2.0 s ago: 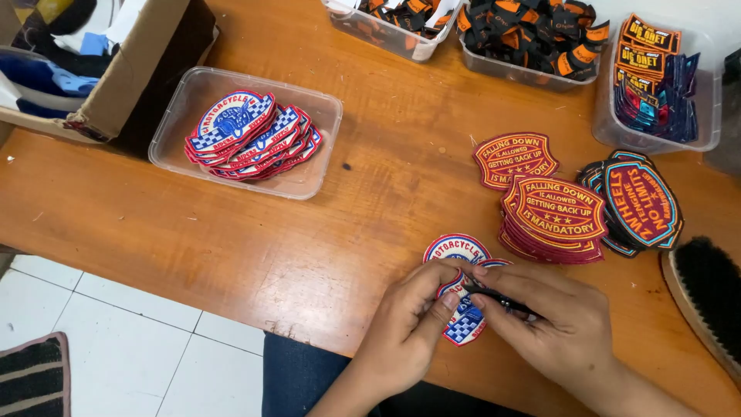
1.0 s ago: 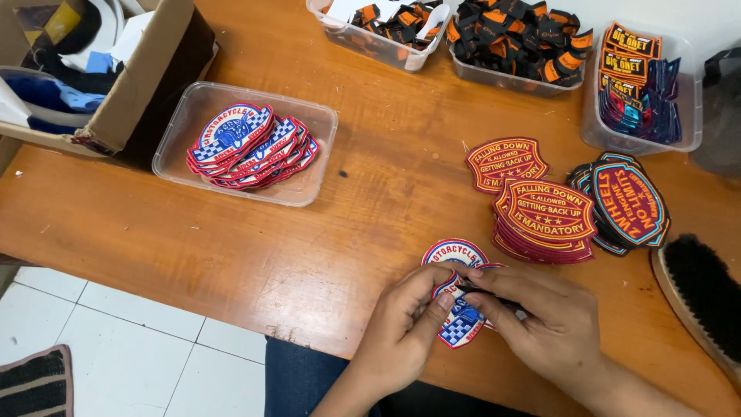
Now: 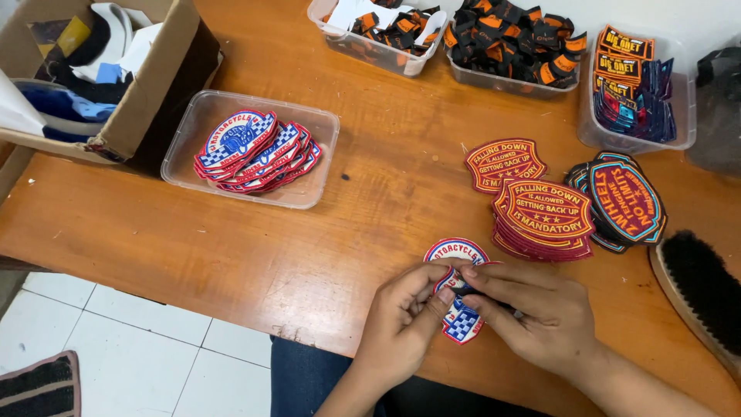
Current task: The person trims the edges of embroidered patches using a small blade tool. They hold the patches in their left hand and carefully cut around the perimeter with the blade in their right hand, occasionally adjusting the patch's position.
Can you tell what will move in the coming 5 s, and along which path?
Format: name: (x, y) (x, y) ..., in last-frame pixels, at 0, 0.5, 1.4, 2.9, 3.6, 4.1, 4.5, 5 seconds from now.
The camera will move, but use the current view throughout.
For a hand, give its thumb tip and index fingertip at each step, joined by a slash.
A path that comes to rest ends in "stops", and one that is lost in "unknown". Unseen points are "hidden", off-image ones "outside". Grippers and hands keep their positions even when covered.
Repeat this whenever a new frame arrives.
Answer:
small black thread snips: (492, 301) (493, 297) (492, 298) (495, 299) (502, 292) (493, 300) (498, 296) (521, 276)
left hand: (453, 291)/(467, 280) (457, 296)/(466, 280) (456, 296)/(465, 276) (456, 297)/(464, 281) (452, 291)/(461, 294) (454, 296)/(449, 306) (453, 295)/(454, 302) (465, 302)/(464, 286)
right hand: (466, 299)/(464, 278) (470, 297)/(468, 276) (467, 299)/(466, 284) (470, 299)/(470, 286) (477, 296)/(483, 275) (473, 301)/(474, 284) (477, 298)/(478, 286) (481, 288)/(489, 272)

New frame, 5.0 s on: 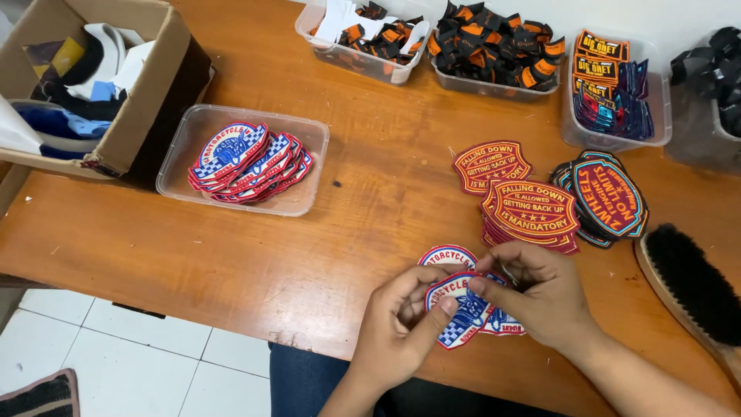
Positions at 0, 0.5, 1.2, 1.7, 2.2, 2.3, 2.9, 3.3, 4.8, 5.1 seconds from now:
red, white and blue motorcycle patch: (464, 307) (471, 301) (472, 294) (482, 288) (485, 293) (486, 294) (488, 300) (482, 289) (470, 289) (471, 288)
small black thread snips: (509, 275) (525, 263) (522, 262) (532, 248) (534, 247) (533, 247) (535, 244) (564, 243) (501, 284) (499, 284)
left hand: (454, 302)/(454, 286) (449, 291)/(451, 292) (438, 280)/(454, 298) (465, 303)/(460, 294) (473, 314)/(473, 288) (471, 313)/(471, 288) (476, 322)/(480, 269) (467, 308)/(466, 258) (457, 305)/(463, 261) (458, 304)/(458, 258)
right hand: (472, 288)/(479, 272) (493, 261)/(494, 251) (489, 257)/(494, 249) (506, 242)/(501, 234) (500, 244)/(503, 234) (499, 243)/(502, 233) (499, 244)/(502, 234) (562, 250)/(539, 208) (470, 288)/(469, 267) (469, 287)/(470, 269)

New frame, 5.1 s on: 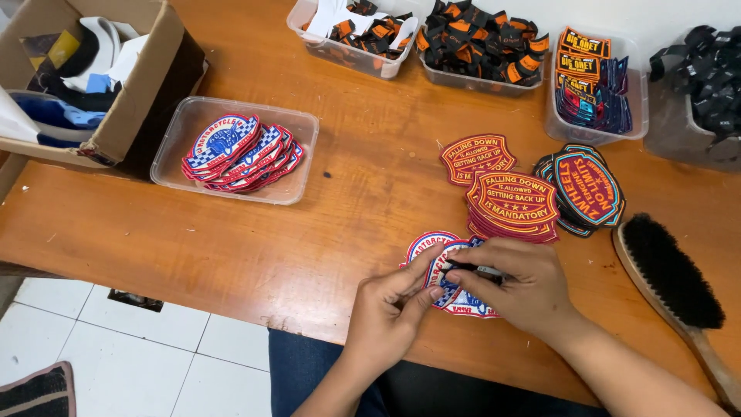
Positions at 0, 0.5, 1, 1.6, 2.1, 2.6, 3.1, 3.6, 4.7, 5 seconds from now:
small black thread snips: (479, 270) (506, 257) (473, 273) (468, 273) (466, 273) (467, 272) (481, 266) (474, 274) (466, 274) (463, 272)
right hand: (451, 273)/(452, 256) (478, 262)/(484, 236) (453, 284)/(452, 250) (451, 278)/(452, 261) (450, 278)/(451, 263) (450, 277)/(452, 263) (456, 272)/(460, 250) (453, 275)/(458, 252) (442, 277)/(448, 259) (443, 277)/(448, 259)

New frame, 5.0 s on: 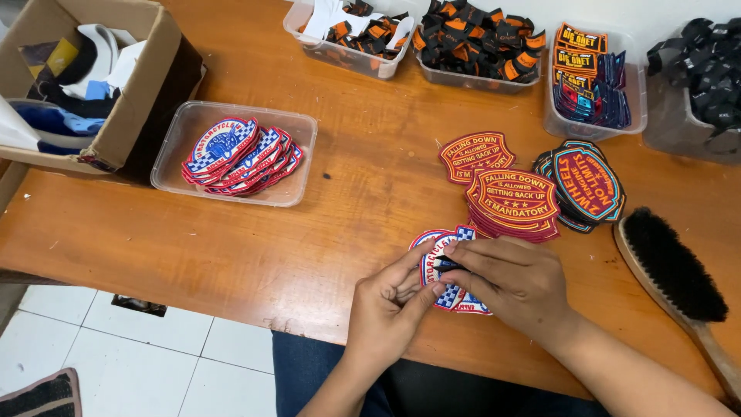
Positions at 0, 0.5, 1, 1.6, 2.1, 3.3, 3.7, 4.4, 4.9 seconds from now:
red, white and blue motorcycle patch: (447, 268) (445, 265) (447, 265) (446, 265) (444, 265) (450, 268) (462, 344) outside outside
small black thread snips: (463, 269) (466, 270) (459, 271) (458, 272) (459, 272) (517, 278) stops
wooden brush with black bristles: (681, 293) (681, 293) (681, 293) (681, 293) (681, 293) (683, 292) outside outside outside
left hand: (442, 286)/(435, 241) (439, 283)/(431, 239) (442, 283)/(433, 238) (440, 284)/(430, 238) (440, 285)/(429, 238) (436, 275)/(437, 243) (444, 360)/(453, 317) outside outside
right hand: (443, 274)/(448, 256) (450, 276)/(450, 250) (449, 274)/(446, 253) (448, 277)/(446, 259) (447, 276)/(445, 262) (650, 293)/(714, 260) outside/(552, 384) outside outside

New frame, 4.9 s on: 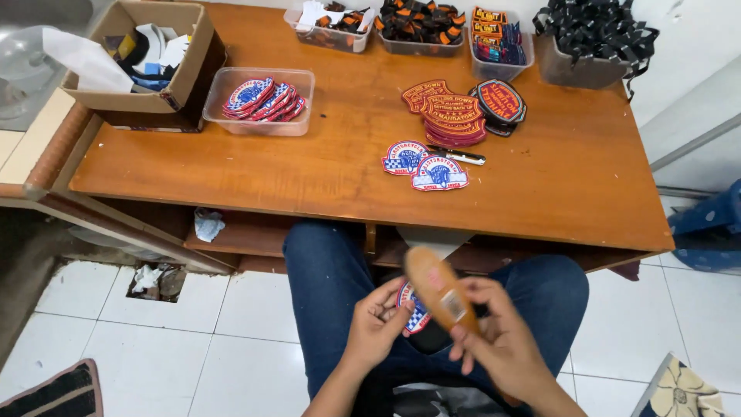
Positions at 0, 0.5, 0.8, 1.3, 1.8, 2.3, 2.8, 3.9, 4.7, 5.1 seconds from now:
red, white and blue motorcycle patch: (415, 306) (386, 278) (394, 244) (416, 270) (437, 323) (451, 349) (451, 356) (454, 364) stops
small black thread snips: (457, 155) (457, 155) (457, 155) (449, 152) (491, 293) (473, 354) (467, 364) stops
wooden brush with black bristles: (450, 307) (561, 177) (552, 158) (554, 171) stops
left hand: (412, 306)/(409, 278) (375, 278)/(375, 261) (385, 247)/(385, 230) (410, 280)/(409, 255) (430, 334)/(436, 315) (446, 353)/(457, 326) (438, 357)/(459, 342) (433, 352)/(424, 390) (434, 354)/(437, 393) (430, 351)/(437, 387)
right hand: (453, 330)/(463, 302) (554, 190)/(556, 167) (542, 168)/(544, 152) (460, 162)/(454, 147) (504, 298)/(476, 271) (469, 360)/(475, 330) (456, 361)/(464, 340) (455, 366)/(465, 347) stops

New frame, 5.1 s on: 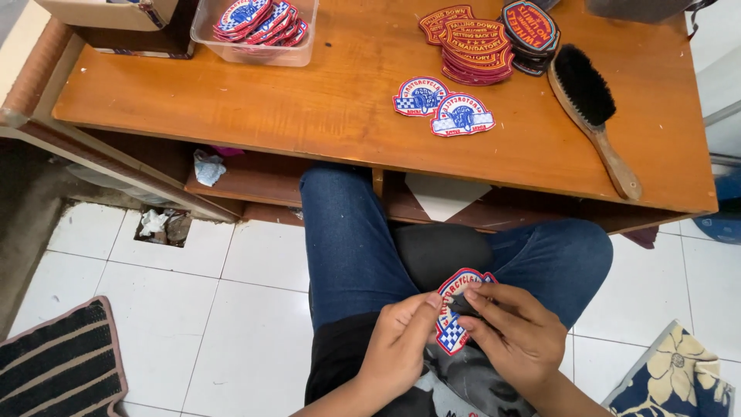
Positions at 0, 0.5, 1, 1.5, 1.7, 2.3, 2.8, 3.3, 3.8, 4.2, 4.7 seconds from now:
red, white and blue motorcycle patch: (461, 308) (463, 305) (463, 302) (464, 302) (465, 300) (457, 297) (463, 295) (468, 290) (465, 296) (462, 306) (461, 309)
small black thread snips: (472, 309) (470, 306) (472, 305) (470, 304) (469, 304) (494, 300) (528, 285) (523, 279) (497, 297) (488, 304) (488, 305)
left hand: (437, 296)/(441, 333) (440, 298)/(467, 303) (438, 298)/(466, 291) (440, 298)/(465, 285) (442, 297)/(467, 286) (432, 288)/(457, 291) (454, 293)/(464, 276) (462, 296)/(464, 273) (458, 295)/(467, 274) (454, 300)/(469, 287) (453, 300)/(467, 290)
right hand: (461, 318)/(472, 295) (462, 311)/(466, 291) (463, 310)/(469, 291) (463, 307)/(468, 291) (461, 307)/(469, 292) (480, 300)/(485, 277) (489, 274)/(489, 278) (489, 274)/(486, 282) (482, 294)/(491, 272) (474, 299)/(480, 278) (472, 305)/(478, 278)

